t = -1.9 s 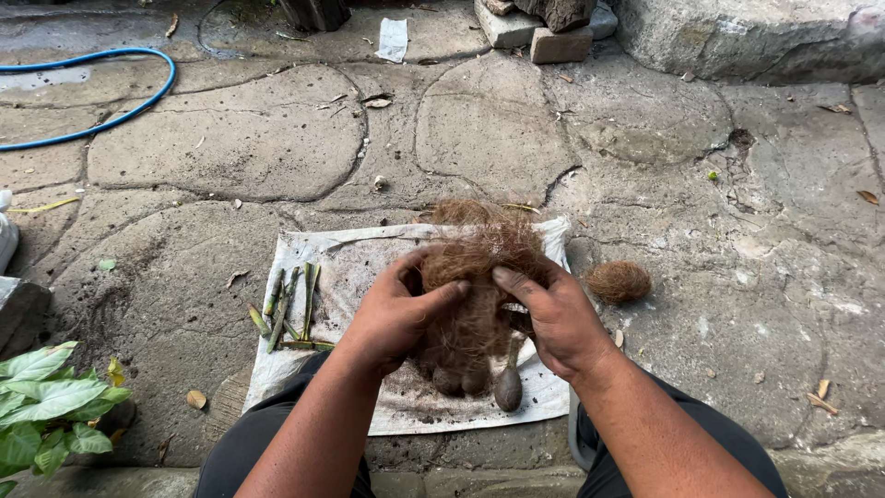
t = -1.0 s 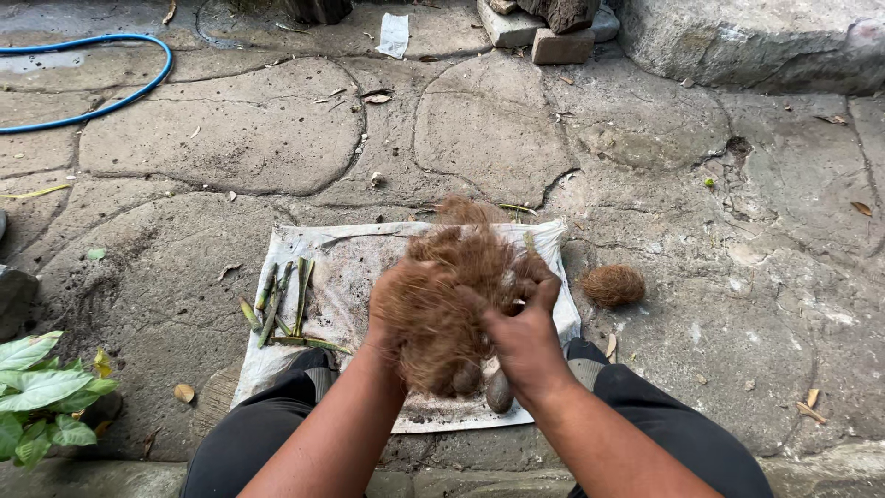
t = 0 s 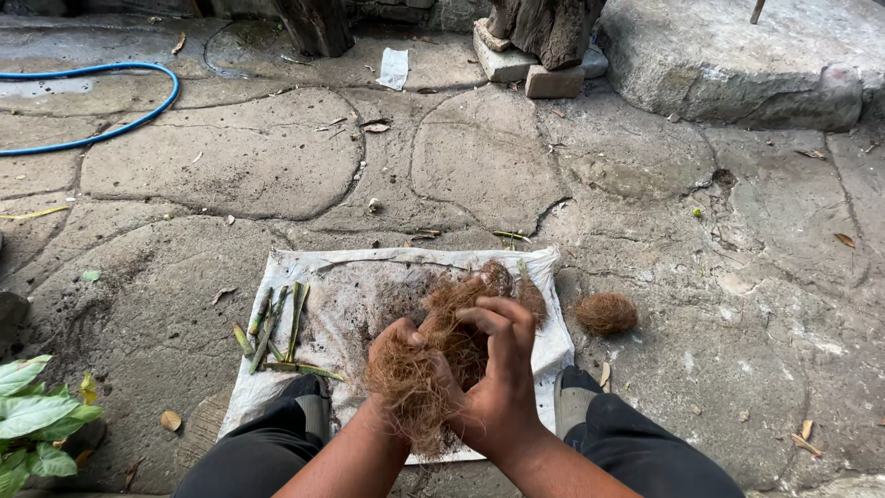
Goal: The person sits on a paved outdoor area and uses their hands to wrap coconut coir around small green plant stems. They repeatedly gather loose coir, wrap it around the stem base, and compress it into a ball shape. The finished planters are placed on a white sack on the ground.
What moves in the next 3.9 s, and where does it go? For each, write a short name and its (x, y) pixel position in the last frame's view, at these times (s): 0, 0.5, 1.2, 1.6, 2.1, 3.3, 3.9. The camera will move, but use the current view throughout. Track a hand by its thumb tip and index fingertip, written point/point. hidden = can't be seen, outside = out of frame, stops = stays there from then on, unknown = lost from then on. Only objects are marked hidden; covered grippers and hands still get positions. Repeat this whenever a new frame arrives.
bunch of brown coconut coir: (422, 376) (423, 374) (419, 356) (410, 337) (411, 342) (430, 387) (432, 369)
left hand: (429, 322)/(463, 315) (422, 327)/(461, 303) (404, 308)/(433, 316) (378, 301)/(403, 306) (389, 311)/(407, 312) (428, 337)/(454, 329) (424, 319)/(456, 318)
right hand: (421, 362)/(462, 311) (434, 370)/(455, 332) (445, 395)/(439, 363) (438, 401)/(436, 360) (446, 405)/(444, 365) (460, 367)/(472, 325) (472, 357)/(477, 336)

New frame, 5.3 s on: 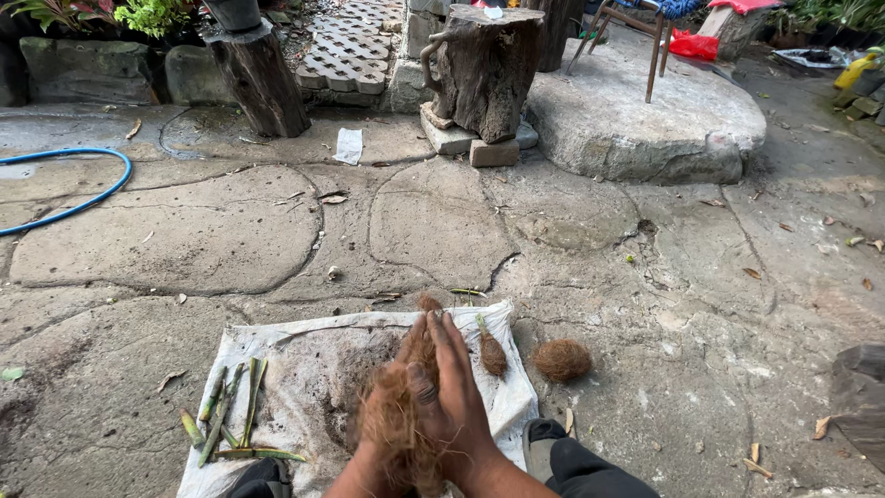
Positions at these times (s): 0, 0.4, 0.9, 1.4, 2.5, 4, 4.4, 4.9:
bunch of brown coconut coir: (404, 412) (387, 393) (387, 392) (372, 391) (376, 401) (398, 426) (391, 399) (376, 437)
left hand: (393, 357)/(419, 339) (382, 325)/(406, 317) (395, 335)/(420, 327) (385, 332)/(413, 321) (399, 332)/(430, 320) (407, 354)/(434, 334) (397, 334)/(424, 316) (389, 355)/(407, 331)
right hand: (418, 367)/(436, 321) (475, 321)/(486, 290) (438, 339)/(467, 327) (439, 358)/(472, 289) (432, 413)/(421, 346) (415, 379)/(425, 349) (470, 307)/(494, 212) (400, 363)/(411, 318)

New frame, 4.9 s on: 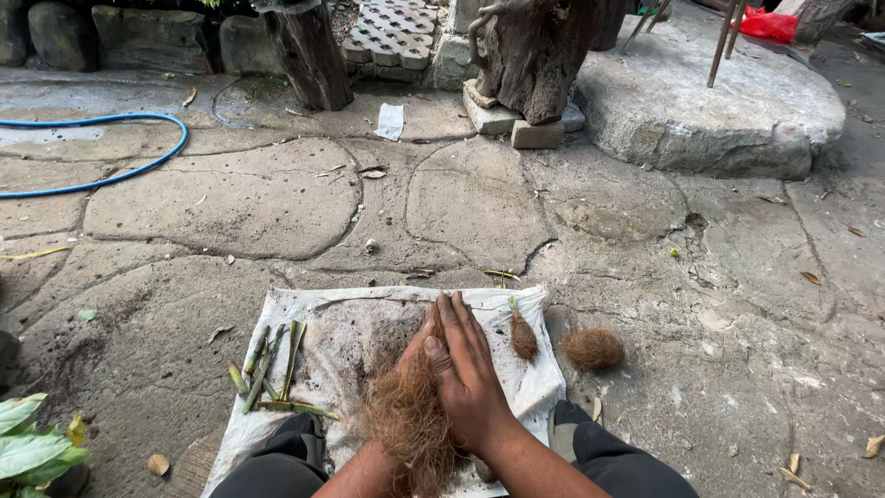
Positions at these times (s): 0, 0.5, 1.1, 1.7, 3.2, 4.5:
bunch of brown coconut coir: (411, 418) (409, 423) (413, 386) (421, 378) (423, 404) (416, 437)
soil ball with striped leaf cutting: (493, 457) (493, 457) (493, 457) (505, 429) (534, 339) (482, 348)
left hand: (426, 339)/(444, 316) (423, 331)/(438, 306) (412, 316)/(448, 303) (406, 309)/(439, 303) (421, 326)/(450, 323) (445, 359)/(464, 342)
right hand: (439, 348)/(450, 303) (439, 371)/(440, 324) (569, 299)/(547, 305) (508, 417)/(535, 414) (533, 324)/(524, 301) (461, 378)/(494, 324)

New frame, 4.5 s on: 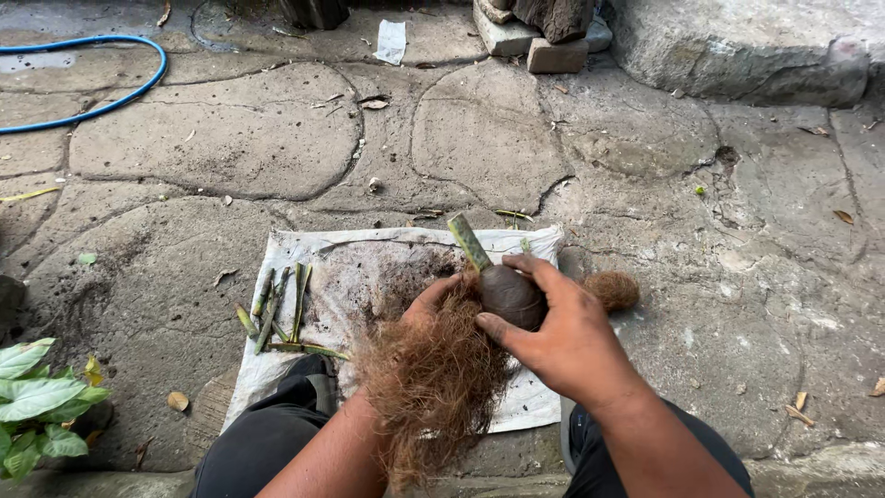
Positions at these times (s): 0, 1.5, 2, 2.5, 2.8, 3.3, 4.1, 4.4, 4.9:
bunch of brown coconut coir: (431, 376) (497, 268) (490, 292) (476, 300) (469, 293) (486, 331) (481, 309) (486, 319) (487, 325)
soil ball with striped leaf cutting: (506, 288) (440, 219) (422, 231) (418, 238) (409, 230) (480, 257) (489, 253) (490, 257) (479, 252)
left hand: (460, 301)/(479, 284) (419, 236)/(454, 241) (423, 245)/(456, 253) (446, 251)/(454, 250) (432, 247)/(438, 245) (441, 255)/(494, 274) (416, 265)/(458, 268) (453, 265)/(471, 265) (456, 258)/(481, 266)
right hand: (478, 320)/(512, 265) (523, 299)/(492, 273) (502, 293)/(513, 271) (504, 283)/(499, 272) (600, 250)/(625, 232) (500, 294)/(507, 280) (461, 326)/(482, 279) (480, 297)/(493, 282) (488, 295)/(493, 275)

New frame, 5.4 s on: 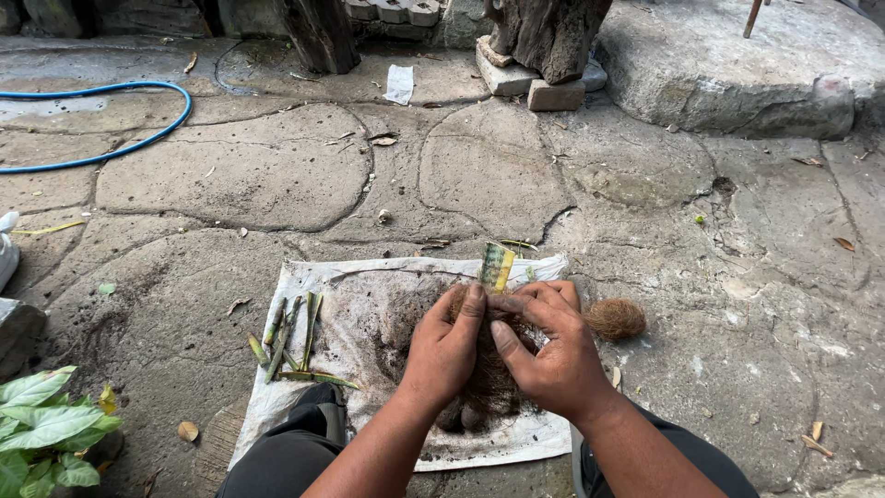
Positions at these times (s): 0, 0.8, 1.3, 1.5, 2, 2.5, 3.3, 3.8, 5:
bunch of brown coconut coir: (488, 360) (490, 303) (477, 338) (479, 345) (486, 336) (485, 335) (467, 332) (467, 329) (464, 299)
soil ball with striped leaf cutting: (495, 277) (453, 259) (466, 267) (476, 267) (505, 278) (459, 271) (429, 261) (437, 256) (446, 257)
left hand: (477, 293)/(488, 299) (443, 277)/(459, 282) (444, 276)/(482, 285) (451, 275)/(484, 281) (510, 331)/(503, 294) (479, 301)/(474, 289) (438, 281)/(468, 283) (434, 275)/(475, 282) (467, 289)/(467, 280)
right hand: (497, 330)/(491, 303) (429, 393)/(432, 322) (513, 320)/(505, 259) (508, 309)/(497, 302) (512, 312)/(512, 310) (561, 300)/(563, 280) (528, 314)/(517, 258) (511, 289)/(505, 274) (513, 329)/(489, 296)

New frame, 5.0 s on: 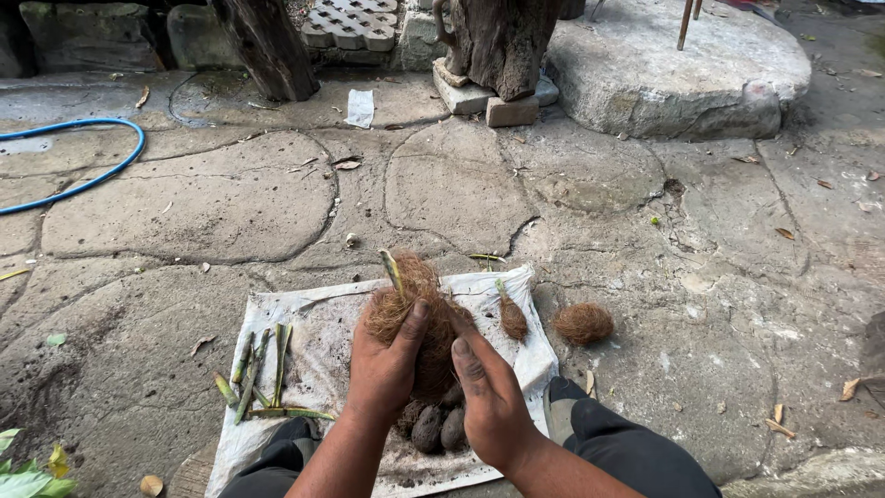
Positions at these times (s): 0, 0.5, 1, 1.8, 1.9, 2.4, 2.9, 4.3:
bunch of brown coconut coir: (418, 321) (427, 329) (419, 327) (424, 327) (425, 333) (430, 338) (448, 324) (448, 337)
soil ball with striped leaf cutting: (397, 281) (412, 286) (418, 288) (418, 293) (425, 293) (435, 300) (460, 291) (447, 254)
left hand: (420, 311)/(421, 301) (438, 319)/(432, 305) (446, 317)/(440, 308) (415, 320)/(443, 310) (380, 324)/(434, 303) (367, 327)/(422, 310) (395, 324)/(417, 318) (419, 313)/(439, 299)
right hand: (465, 347)/(443, 315) (482, 341)/(471, 300) (473, 350)/(454, 313) (442, 374)/(454, 302) (446, 364)/(442, 298) (410, 363)/(421, 311) (430, 342)/(452, 305) (478, 296)/(472, 283)

